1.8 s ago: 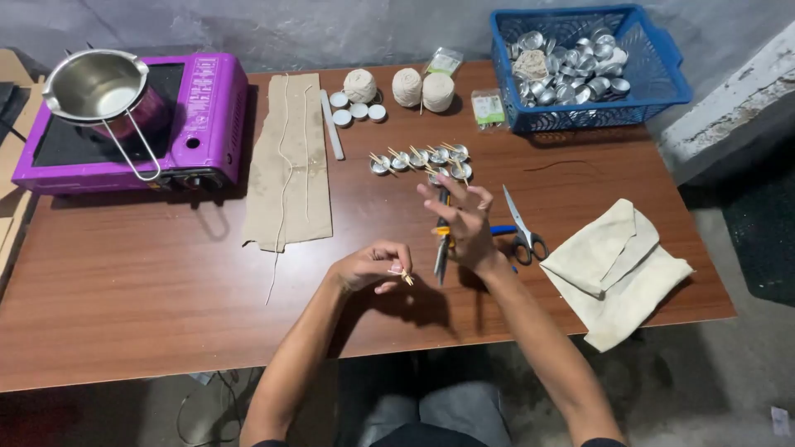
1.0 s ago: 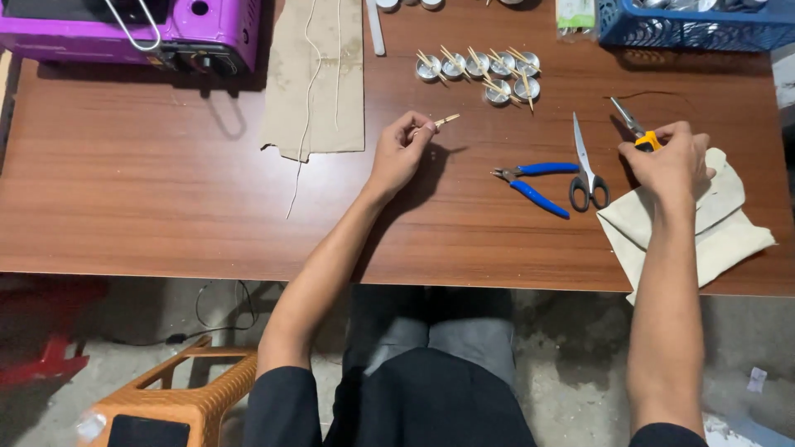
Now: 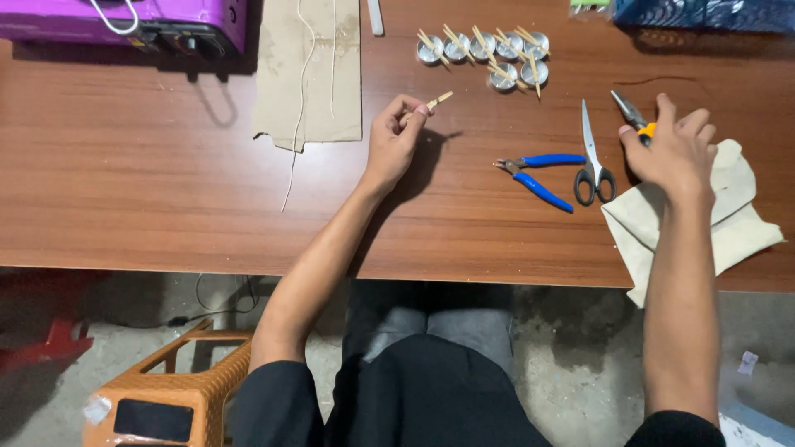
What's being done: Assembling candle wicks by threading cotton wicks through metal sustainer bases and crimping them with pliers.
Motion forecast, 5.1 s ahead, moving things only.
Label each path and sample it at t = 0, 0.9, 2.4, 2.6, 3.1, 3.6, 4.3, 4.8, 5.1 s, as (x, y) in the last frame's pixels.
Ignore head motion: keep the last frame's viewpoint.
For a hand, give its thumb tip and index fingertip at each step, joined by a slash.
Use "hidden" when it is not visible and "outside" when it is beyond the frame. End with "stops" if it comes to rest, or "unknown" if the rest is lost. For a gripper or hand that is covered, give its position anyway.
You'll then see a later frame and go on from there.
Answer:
toothpick holder with clamped wick: (432, 104) (451, 127) (445, 125) (445, 125) (449, 124) (449, 124) (444, 116) (436, 113) (435, 112)
aluminium tealight cup: hidden hidden hidden hidden outside outside outside (476, 99) (468, 92)
left hand: (424, 108)/(428, 119) (441, 132)/(443, 142) (437, 128)/(439, 139) (438, 130)/(441, 139) (439, 130)/(444, 138) (440, 128)/(443, 134) (435, 122)/(440, 129) (427, 119)/(433, 117) (426, 117)/(434, 117)
right hand: (627, 127)/(665, 99) outside outside outside outside outside outside (470, 119)/(478, 85) (467, 116)/(480, 92)

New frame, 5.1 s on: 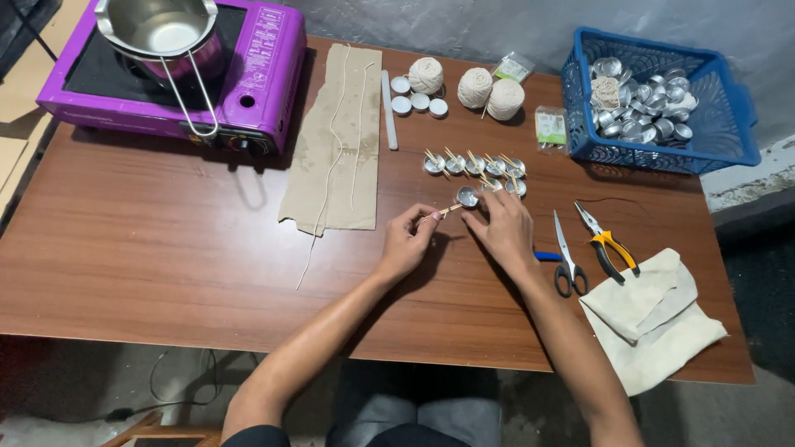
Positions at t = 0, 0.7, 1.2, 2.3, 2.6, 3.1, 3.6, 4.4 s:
toothpick holder with clamped wick: (443, 212) (444, 211) (444, 212) (452, 225) (453, 225) (480, 196) (477, 186) (476, 186)
right hand: (465, 216)/(476, 198) (473, 203)/(488, 195) (463, 196)/(477, 190) (461, 224)/(459, 218) (463, 225)/(460, 222) (490, 201)/(489, 198) stops

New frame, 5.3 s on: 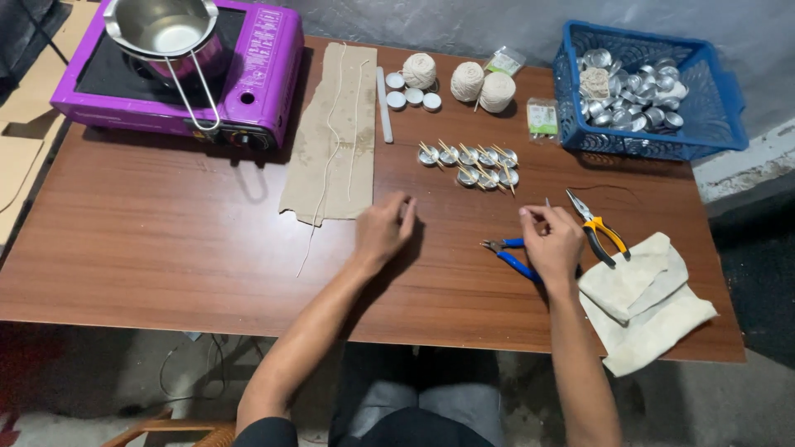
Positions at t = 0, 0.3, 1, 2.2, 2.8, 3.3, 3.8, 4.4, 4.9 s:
black-handled scissors: (554, 238) (557, 243) (560, 240) (378, 204) (376, 206) (378, 204) (535, 212) (563, 231) (565, 233)
short piece of cotton wick: hidden hidden hidden hidden hidden (341, 193) (382, 214) (453, 239) (456, 243)
left hand: (413, 203)/(411, 206) (343, 199)/(331, 201) (334, 196)/(332, 201) (332, 194)/(331, 196) (334, 194)/(332, 197) (332, 195)/(331, 197) (375, 219)/(373, 219) (444, 242)/(438, 239) (444, 246)/(440, 242)
right hand: (523, 212)/(525, 209) (556, 264)/(571, 256) (571, 261)/(578, 267) (385, 208)/(395, 221) (386, 217)/(394, 225) (388, 217)/(395, 225) (541, 241)/(547, 234) (561, 250)/(573, 253) (464, 245)/(462, 241)

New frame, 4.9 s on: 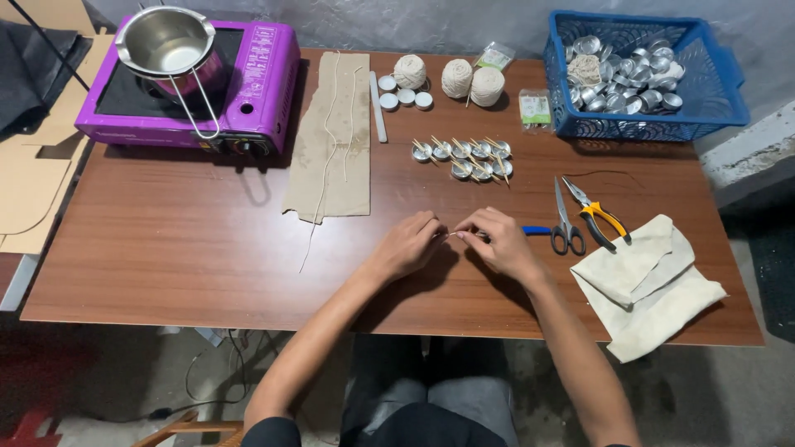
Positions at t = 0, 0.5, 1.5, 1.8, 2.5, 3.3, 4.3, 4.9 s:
short piece of cotton wick: (452, 233) (445, 228) (450, 206) stops
left hand: (442, 238)/(438, 234) (437, 232)/(433, 229) (446, 212)/(447, 197) (440, 210)/(439, 208) (419, 213)/(423, 224) (420, 213)/(428, 214) (424, 195)/(426, 195) (424, 195)/(426, 198)
right hand: (459, 235)/(458, 231) (453, 227)/(454, 226) (456, 207)/(456, 204) (454, 206)/(454, 204) (459, 210)/(460, 208) (458, 210)/(460, 207) (543, 138)/(538, 132) (533, 130)/(539, 130)

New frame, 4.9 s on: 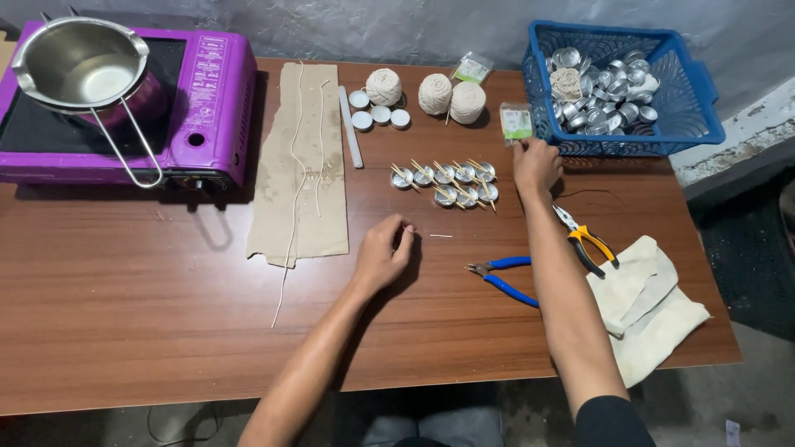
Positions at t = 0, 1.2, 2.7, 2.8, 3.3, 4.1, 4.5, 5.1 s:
pair of wooden toothpicks: hidden hidden (442, 252) (443, 254) (432, 252) (433, 243) (427, 237) (425, 236)
left hand: (410, 228)/(412, 231) (408, 226)/(411, 229) (429, 258)/(436, 250) (433, 261)/(438, 257) (429, 254)/(431, 254) (425, 245)/(428, 244) (422, 243)/(424, 242) (420, 241)/(422, 238)
right hand: (516, 145)/(521, 144) (525, 144)/(524, 150) (454, 252)/(455, 251) (454, 251)/(455, 250) (446, 251)/(442, 242) (461, 234)/(459, 224) (457, 234)/(459, 230) (451, 236)/(455, 233)

